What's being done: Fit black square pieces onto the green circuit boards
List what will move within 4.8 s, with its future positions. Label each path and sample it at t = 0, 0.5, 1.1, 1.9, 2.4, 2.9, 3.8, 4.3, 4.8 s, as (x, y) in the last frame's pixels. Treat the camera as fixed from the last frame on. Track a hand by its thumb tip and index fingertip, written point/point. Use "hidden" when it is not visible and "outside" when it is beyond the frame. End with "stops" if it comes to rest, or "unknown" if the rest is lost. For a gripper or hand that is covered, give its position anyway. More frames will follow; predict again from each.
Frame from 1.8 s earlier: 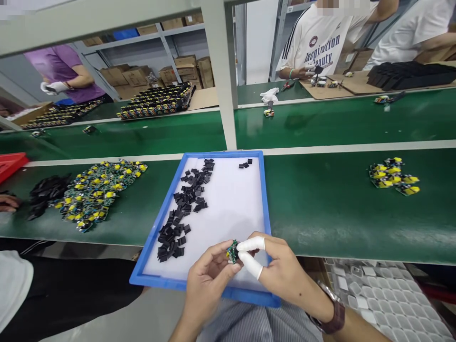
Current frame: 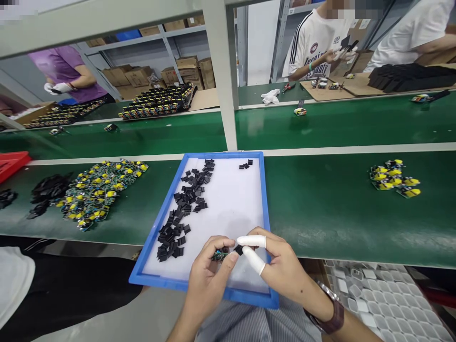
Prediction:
left hand: (233, 252)/(235, 247) (234, 251)/(235, 260) (233, 256)/(236, 263) (229, 256)/(230, 237) (234, 254)/(240, 246) (234, 256)/(242, 257) (234, 266)/(244, 266) (232, 265)/(237, 260) (235, 266)/(242, 265)
right hand: (248, 249)/(236, 244) (240, 254)/(237, 254) (244, 261)/(235, 253) (246, 248)/(243, 241) (246, 250)/(237, 244) (246, 256)/(237, 251) (245, 259)/(242, 259) (246, 257)/(242, 260) (247, 260)/(238, 262)

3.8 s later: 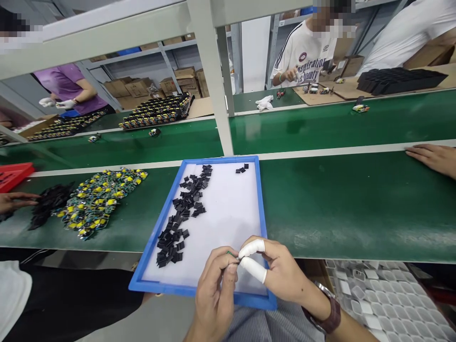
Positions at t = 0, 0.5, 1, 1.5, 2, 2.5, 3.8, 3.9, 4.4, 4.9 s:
left hand: (231, 269)/(240, 268) (229, 268)/(234, 262) (233, 268)/(239, 267) (236, 263)/(240, 265) (234, 256)/(239, 261) (231, 261)/(237, 260) (231, 263)/(236, 260) (231, 260)/(236, 255) (235, 260)/(239, 270) (233, 258)/(236, 265)

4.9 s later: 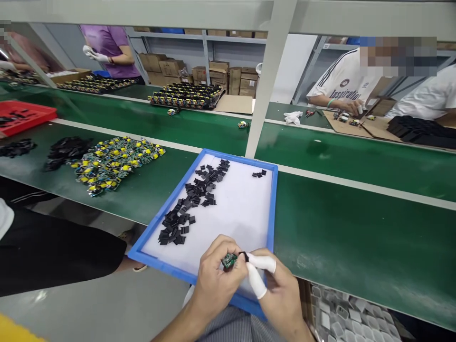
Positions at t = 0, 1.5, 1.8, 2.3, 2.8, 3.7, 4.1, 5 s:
green circuit board with yellow part: (229, 260) (237, 263) (236, 264) (230, 263) (230, 269) (228, 256) (234, 254) (237, 247)
black square piece: (244, 256) (251, 260) (249, 258) (241, 255) (247, 258) (249, 254) (251, 253) (255, 252)
left hand: (240, 254)/(242, 262) (246, 262)/(254, 267) (246, 263)/(249, 264) (241, 256)/(243, 265) (244, 264)/(245, 285) (244, 252)/(241, 260) (245, 257)/(247, 253) (234, 250)/(240, 237)
right hand: (250, 268)/(246, 262) (253, 264)/(249, 253) (253, 263)/(248, 254) (254, 275)/(244, 254) (252, 261)/(247, 254) (260, 267)/(251, 244) (261, 258)/(253, 244) (260, 254)/(255, 245)

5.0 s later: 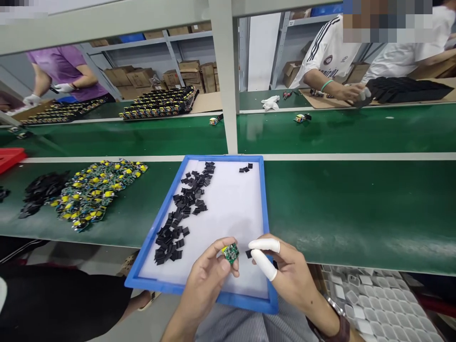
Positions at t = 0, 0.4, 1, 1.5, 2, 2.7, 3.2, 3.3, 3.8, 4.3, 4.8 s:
green circuit board with yellow part: (231, 253) (232, 255) (235, 257) (238, 260) (238, 258) (242, 260) (242, 259) (241, 260) (240, 258) (243, 267) (241, 268)
left hand: (228, 257)/(233, 241) (229, 261)/(233, 240) (234, 261)/(241, 246) (243, 273)/(241, 248) (240, 271)/(242, 247) (242, 272)/(245, 249) (242, 270)/(244, 246) (241, 271)/(243, 247) (240, 269)/(241, 245) (241, 272)/(247, 256) (240, 275)/(244, 256)
right hand: (256, 254)/(248, 246) (251, 254)/(245, 251) (250, 260)/(242, 255) (253, 260)/(246, 255) (252, 262)/(244, 260) (251, 262)/(246, 263) (252, 260)/(245, 258) (252, 262)/(245, 259) (247, 259)/(242, 247) (252, 275)/(244, 256) (251, 277)/(245, 260)

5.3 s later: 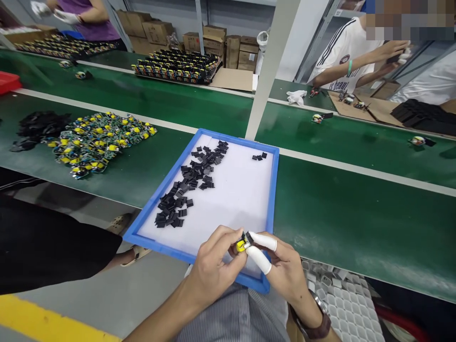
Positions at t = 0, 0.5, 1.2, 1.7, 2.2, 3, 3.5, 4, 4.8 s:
green circuit board with yellow part: (242, 244) (246, 246) (238, 246) (238, 242) (242, 246) (249, 258) (242, 254) (243, 249) (245, 247)
black square piece: (249, 237) (253, 242) (244, 243) (244, 241) (247, 244) (255, 249) (247, 250) (246, 244) (248, 245)
left hand: (241, 250)/(249, 233) (247, 255)/(254, 234) (238, 254)/(240, 239) (234, 251)/(242, 238) (238, 254)/(248, 236) (243, 263)/(257, 242) (239, 258)/(248, 247) (244, 258)/(251, 243) (245, 257)/(252, 241)
right hand: (251, 252)/(246, 237) (258, 247)/(250, 242) (249, 247)/(252, 246) (248, 248)/(248, 250) (250, 246)/(250, 242) (254, 259)/(256, 249) (250, 257)/(249, 259) (253, 254)/(247, 256) (256, 253)/(245, 243)

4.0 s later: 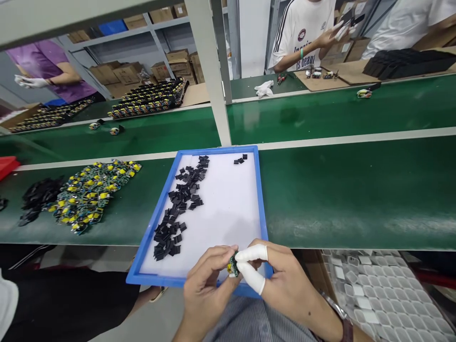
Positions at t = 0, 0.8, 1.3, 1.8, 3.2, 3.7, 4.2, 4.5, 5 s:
green circuit board with yellow part: hidden hidden hidden hidden hidden hidden hidden (118, 183) (151, 202)
right hand: (244, 267)/(236, 272) (248, 265)/(233, 259) (246, 258)/(235, 259) (247, 260)/(234, 261) (226, 269)/(228, 253) unknown

